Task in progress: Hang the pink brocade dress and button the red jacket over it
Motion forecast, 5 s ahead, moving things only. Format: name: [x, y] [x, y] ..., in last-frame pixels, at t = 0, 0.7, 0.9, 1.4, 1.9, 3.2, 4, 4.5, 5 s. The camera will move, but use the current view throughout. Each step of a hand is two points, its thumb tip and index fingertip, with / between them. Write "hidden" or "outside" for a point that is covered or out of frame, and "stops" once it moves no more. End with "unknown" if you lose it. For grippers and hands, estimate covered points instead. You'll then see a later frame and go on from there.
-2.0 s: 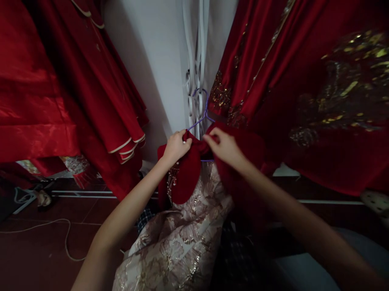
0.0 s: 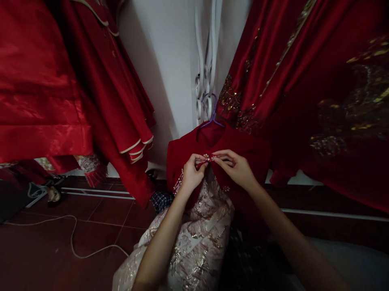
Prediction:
red jacket with jeweled clasps: [216, 166] [217, 169] [216, 169] [216, 170] [217, 167] [217, 166] [220, 174] stops
left hand: [207, 164]/[205, 161] [206, 166]/[208, 161] [207, 165]/[208, 162] [210, 166]/[210, 164] [212, 166]/[213, 165] [208, 182]/[205, 175] unknown
right hand: [216, 160]/[214, 155] [216, 161]/[213, 157] [216, 162]/[213, 157] [215, 161]/[211, 157] [216, 163]/[213, 153] [243, 181]/[244, 163] [210, 178]/[211, 176] [212, 178]/[212, 176] [216, 182]/[215, 179]

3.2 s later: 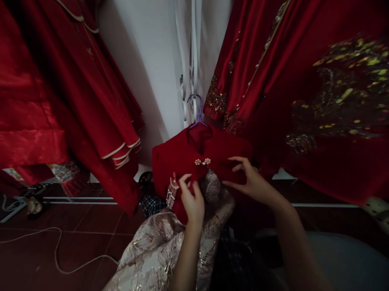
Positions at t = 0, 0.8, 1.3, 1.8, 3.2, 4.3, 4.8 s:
red jacket with jeweled clasps: [204, 167] [206, 175] stops
right hand: [229, 182]/[229, 163] [197, 180]/[199, 178] [199, 180]/[199, 177] [202, 183]/[202, 181] [185, 175]/[182, 172] [201, 201]/[202, 194] [201, 199]/[200, 194]

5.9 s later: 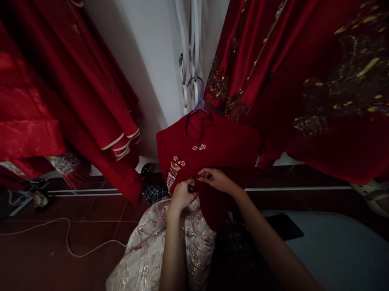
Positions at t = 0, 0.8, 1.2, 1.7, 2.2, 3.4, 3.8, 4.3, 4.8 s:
left hand: [196, 195]/[197, 183] [199, 189]/[195, 180] [190, 183]/[191, 178] [189, 180]/[190, 177] [191, 182]/[192, 181] [192, 183]/[193, 181] [190, 182]/[189, 179] [191, 185]/[191, 181] [194, 184]/[192, 183]

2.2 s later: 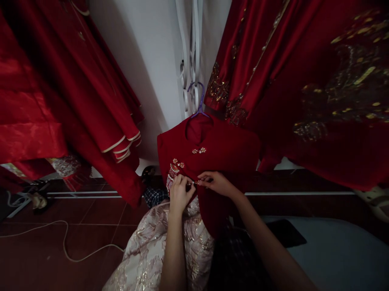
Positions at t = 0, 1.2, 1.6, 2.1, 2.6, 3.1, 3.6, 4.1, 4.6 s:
left hand: [192, 185]/[192, 185] [193, 186]/[193, 184] [190, 185]/[189, 182] [191, 188]/[191, 184] [194, 187]/[193, 186] [195, 186]/[193, 185] [196, 187]/[192, 186] [180, 168]/[182, 168] [179, 163]/[180, 163]

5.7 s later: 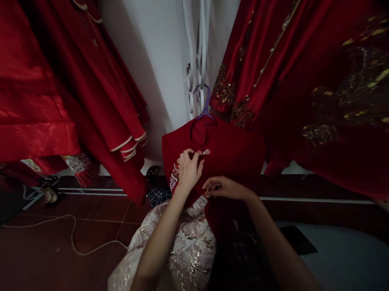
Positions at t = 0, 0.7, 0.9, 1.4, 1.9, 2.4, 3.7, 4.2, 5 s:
red jacket with jeweled clasps: [211, 167] [213, 167] [213, 167] [214, 165] [213, 166] [214, 165] [161, 216] [164, 221] [164, 221]
left hand: [201, 161]/[197, 153] [206, 153]/[205, 151] [208, 152]/[207, 151] [209, 150]/[207, 150] [193, 147]/[191, 145] [190, 147]/[189, 137] [154, 205]/[161, 191] [172, 140]/[175, 142] [206, 158]/[210, 158]
right hand: [209, 195]/[204, 191] [223, 201]/[216, 194] [222, 200]/[214, 193] [222, 199]/[216, 193] [219, 201]/[213, 196] unknown

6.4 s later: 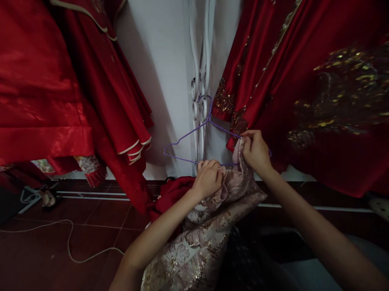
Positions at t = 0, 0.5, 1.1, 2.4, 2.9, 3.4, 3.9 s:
pink brocade dress: [201, 233] [201, 225] [199, 223] [197, 230] [199, 222] [200, 227] [195, 232]
red jacket with jeweled clasps: [170, 198] [170, 198] [170, 198] [163, 205] [169, 166] [195, 177] [187, 174]
purple wire hanger: [210, 133] [214, 130] [213, 130] [211, 131] [215, 124] [209, 131] [208, 132]
left hand: [223, 171]/[223, 171] [168, 154]/[168, 154] [175, 144]/[177, 144] [161, 182]/[157, 179] [174, 121]/[175, 127] [201, 128]/[196, 129] [192, 130]/[188, 135]
right hand: [250, 139]/[246, 135] [250, 134]/[253, 127] [248, 137]/[249, 130] [247, 137]/[248, 131] [250, 135]/[253, 127] [247, 136]/[246, 129] [206, 151]/[205, 152]

